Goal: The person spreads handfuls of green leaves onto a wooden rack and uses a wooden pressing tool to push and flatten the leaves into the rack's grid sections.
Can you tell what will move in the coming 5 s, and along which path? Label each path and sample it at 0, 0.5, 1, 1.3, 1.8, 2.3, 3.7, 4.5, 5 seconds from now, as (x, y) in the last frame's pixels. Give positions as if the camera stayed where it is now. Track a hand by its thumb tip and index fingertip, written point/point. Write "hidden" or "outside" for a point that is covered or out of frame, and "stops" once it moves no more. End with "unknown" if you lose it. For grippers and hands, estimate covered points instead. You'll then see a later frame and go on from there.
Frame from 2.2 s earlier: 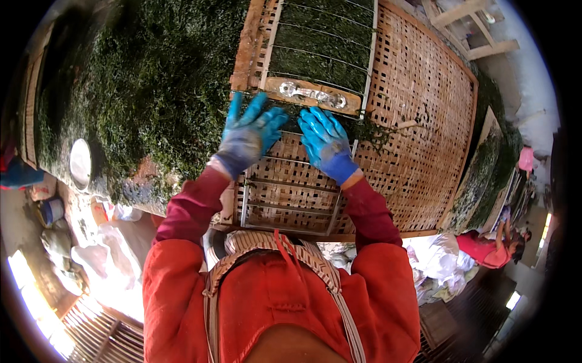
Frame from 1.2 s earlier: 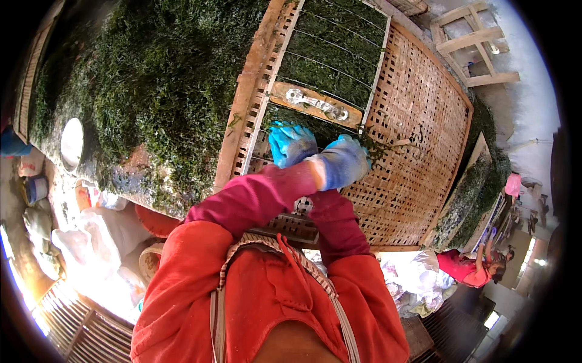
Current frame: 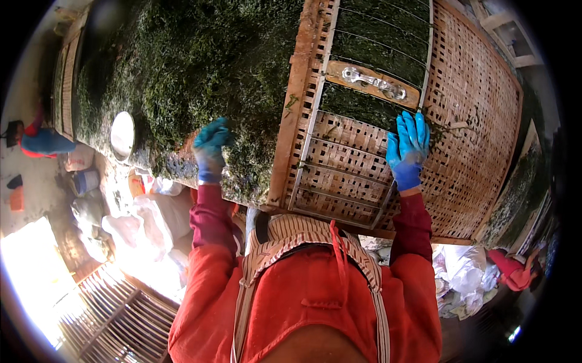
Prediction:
wooden pressing block with metal handle: (373, 83) (373, 83) (373, 83) (373, 83) (373, 83) (373, 83) (380, 86) (342, 101) (342, 101)
left hand: (224, 132)/(223, 120) (365, 121)/(363, 95) (352, 126)/(359, 104) (346, 128)/(357, 105) (397, 154)/(400, 127) (376, 124)/(375, 113) (353, 77)/(357, 72) (287, 67)/(301, 40) (227, 34)/(237, 23)
right hand: (394, 135)/(399, 118) (389, 133)/(419, 115) (380, 137)/(381, 115) (395, 141)/(394, 122) (415, 134)/(423, 116) (438, 114)/(439, 97) (433, 131)/(434, 118) (386, 89)/(388, 75) (385, 88)/(391, 72)

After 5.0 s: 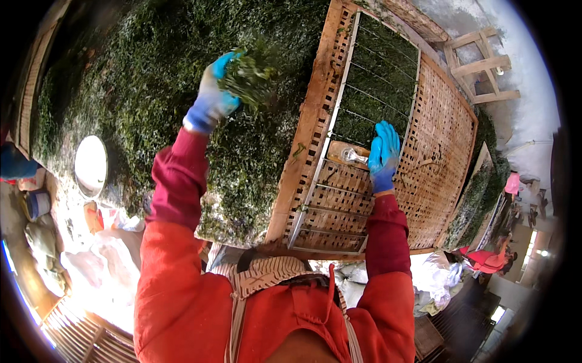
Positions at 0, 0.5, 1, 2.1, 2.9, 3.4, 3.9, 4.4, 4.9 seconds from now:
handful of green leaves: (249, 78) (240, 62) hidden (233, 98) (321, 165) (357, 175) (350, 174) (340, 170) (340, 172)
left hand: (241, 69)/(250, 58) (220, 70)/(219, 47) (220, 95)/(224, 76) (212, 149)/(215, 141) (302, 150)/(303, 135) (334, 161)/(333, 128) (318, 174)/(331, 159) (176, 158)/(168, 153) (252, 191)/(273, 181)
right hand: (375, 137)/(380, 123) (260, 88)/(252, 83) outside (262, 119)/(257, 118) (353, 187)/(350, 179) (390, 179)/(387, 169) (354, 191)/(353, 176) stops

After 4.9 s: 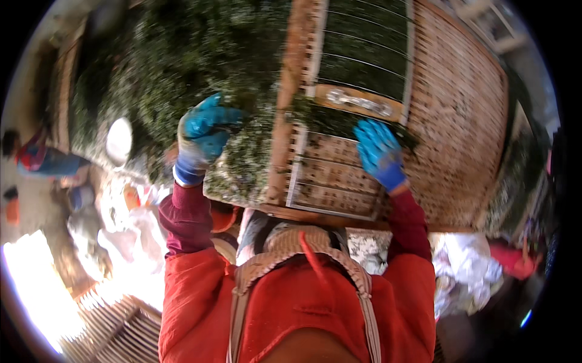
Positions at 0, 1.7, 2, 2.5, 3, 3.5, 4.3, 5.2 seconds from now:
handful of green leaves: (341, 123) (372, 133) (359, 127) (368, 132) (349, 125) (358, 129) (336, 125) (352, 127)
left hand: (228, 133)/(240, 118) (343, 124)/(336, 120) (396, 162)/(409, 150) (252, 156)/(259, 143) (245, 154)/(251, 140) (341, 147)/(346, 125) (380, 163)/(384, 141) (332, 144)/(338, 119)
right hand: (364, 145)/(358, 129) (315, 145)/(312, 132) (326, 153)/(322, 138) (324, 144)/(319, 117) (377, 133)/(382, 121) (379, 154)/(378, 137) (382, 143)/(381, 128) (369, 157)/(374, 133)

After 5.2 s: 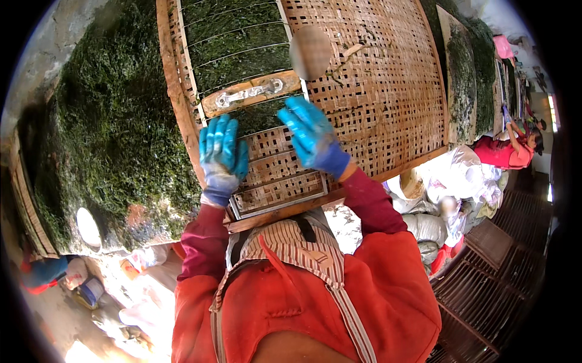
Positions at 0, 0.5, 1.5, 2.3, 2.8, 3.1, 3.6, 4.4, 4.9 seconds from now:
wooden pressing block with metal handle: (250, 93) (250, 93) (250, 93) (250, 93) (250, 93) (250, 93) (251, 90) (184, 133) (184, 133)
left hand: (247, 143)/(240, 118) (249, 142)/(237, 118) (122, 176)/(115, 166) (197, 155)/(190, 140) (231, 144)/(229, 126) (212, 125)/(200, 110) (225, 100)/(226, 86) (132, 108)/(125, 94) (113, 111)/(115, 101)
right hand: (290, 136)/(278, 113) (281, 99)/(272, 69) (296, 124)/(285, 110) (272, 136)/(257, 122) (301, 108)/(319, 82) (275, 132)/(279, 109) (316, 93)/(316, 83) (280, 80)/(277, 69) (271, 81)/(272, 64)

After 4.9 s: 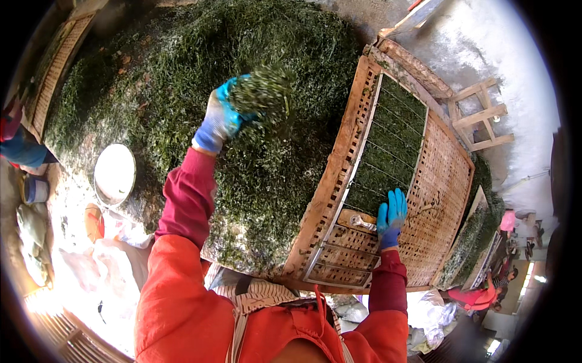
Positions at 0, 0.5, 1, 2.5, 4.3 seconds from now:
handful of green leaves: (262, 94) (288, 83) (292, 133) (351, 234) (363, 236)
left hand: (245, 104)/(250, 96) (259, 89)/(265, 80) (243, 138)/(238, 121) (335, 224)/(320, 190) (371, 273)/(383, 267)
right hand: (384, 203)/(390, 192) (297, 125)/(296, 115) (308, 130)/(314, 126) (369, 241)/(369, 235) (328, 248)/(326, 232)

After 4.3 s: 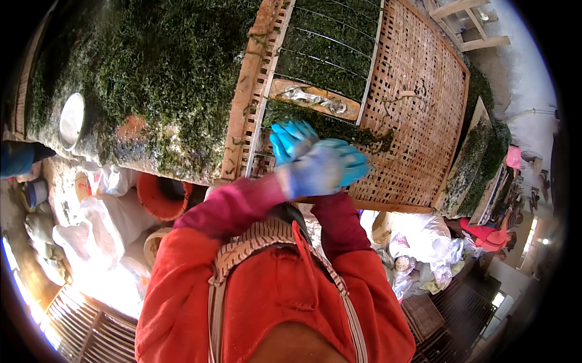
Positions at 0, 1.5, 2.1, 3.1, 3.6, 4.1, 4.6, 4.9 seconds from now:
wooden pressing block with metal handle: (315, 100) (315, 100) (315, 100) (315, 100) (315, 100) (315, 100) (310, 94) (300, 119)
handful of green leaves: (323, 124) (325, 127) (321, 124) (279, 118) (297, 120) stops
left hand: (340, 172)/(354, 161) (309, 133)/(316, 112) (321, 156)/(327, 133) (309, 155)/(316, 127) (263, 132)/(267, 115) (279, 123)/(283, 100) (301, 93)/(302, 88) (297, 118)/(295, 114)
right hand: (276, 140)/(275, 124) (346, 144)/(359, 130) (346, 147)/(365, 119) (327, 144)/(329, 126) (337, 140)/(341, 124) (316, 149)/(326, 131) (375, 141)/(385, 135) (378, 123)/(388, 114)

